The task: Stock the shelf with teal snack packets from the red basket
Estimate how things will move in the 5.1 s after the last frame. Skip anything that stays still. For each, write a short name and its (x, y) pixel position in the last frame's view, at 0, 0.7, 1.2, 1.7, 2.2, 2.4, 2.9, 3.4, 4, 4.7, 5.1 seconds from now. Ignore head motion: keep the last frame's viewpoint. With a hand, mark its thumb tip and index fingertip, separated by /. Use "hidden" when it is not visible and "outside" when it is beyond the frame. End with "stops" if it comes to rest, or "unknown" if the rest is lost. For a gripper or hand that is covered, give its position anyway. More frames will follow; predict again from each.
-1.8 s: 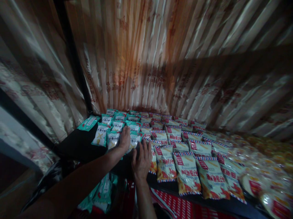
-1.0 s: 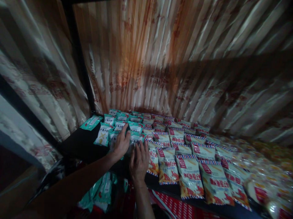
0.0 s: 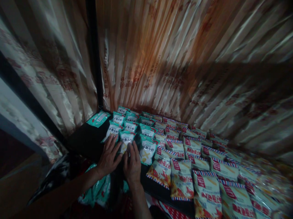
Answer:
teal snack packet: (125, 142) (129, 140) (130, 139) (131, 139) (129, 141) stops
left hand: (120, 154)/(123, 143) (125, 147)/(126, 136) (127, 146)/(126, 133) (128, 145)/(127, 133) (124, 130)/(125, 125) (124, 120)/(125, 117) (127, 113)/(128, 112) (129, 113)/(129, 113) (131, 114)/(131, 111) (131, 116)/(132, 116) (132, 116)/(132, 115)

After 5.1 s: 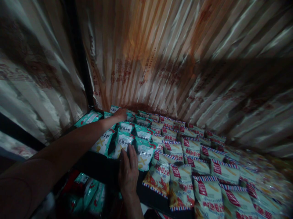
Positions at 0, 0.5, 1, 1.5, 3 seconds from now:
left hand: (126, 116)/(126, 114) (127, 115)/(128, 110) (109, 110)/(112, 109) (100, 129)/(101, 123) (102, 125)/(106, 123)

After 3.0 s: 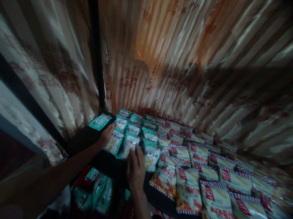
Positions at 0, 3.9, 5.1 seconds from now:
teal snack packet: (130, 146) (131, 147) (130, 153)
right hand: (131, 158)/(130, 149) (132, 159)/(132, 149) (132, 164)/(132, 154)

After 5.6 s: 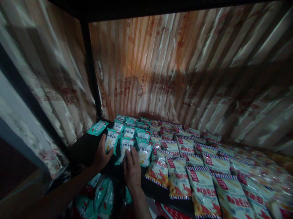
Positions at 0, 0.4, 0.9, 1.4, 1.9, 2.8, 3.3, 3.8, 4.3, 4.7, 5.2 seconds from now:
teal snack packet: (126, 150) (125, 149) (124, 148) (121, 147) (121, 147) (124, 145) (124, 145) (124, 149) (126, 150) (125, 145) (125, 145)
right hand: (127, 160)/(126, 150) (127, 159)/(126, 150) (124, 161)/(125, 150) (121, 160)/(124, 149) (119, 155)/(126, 144) (121, 153)/(128, 144) (119, 155)/(126, 145) (118, 166)/(121, 155) (122, 163)/(124, 155) (124, 157)/(124, 149) (124, 160)/(123, 150)

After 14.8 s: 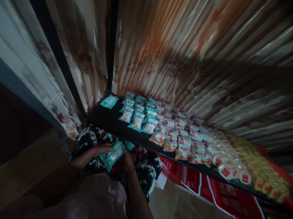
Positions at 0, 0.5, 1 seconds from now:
bunch of teal snack packets: (112, 155) (112, 155) (115, 150)
left hand: (115, 151)/(116, 151) (113, 149)/(114, 145) (113, 142)/(116, 140)

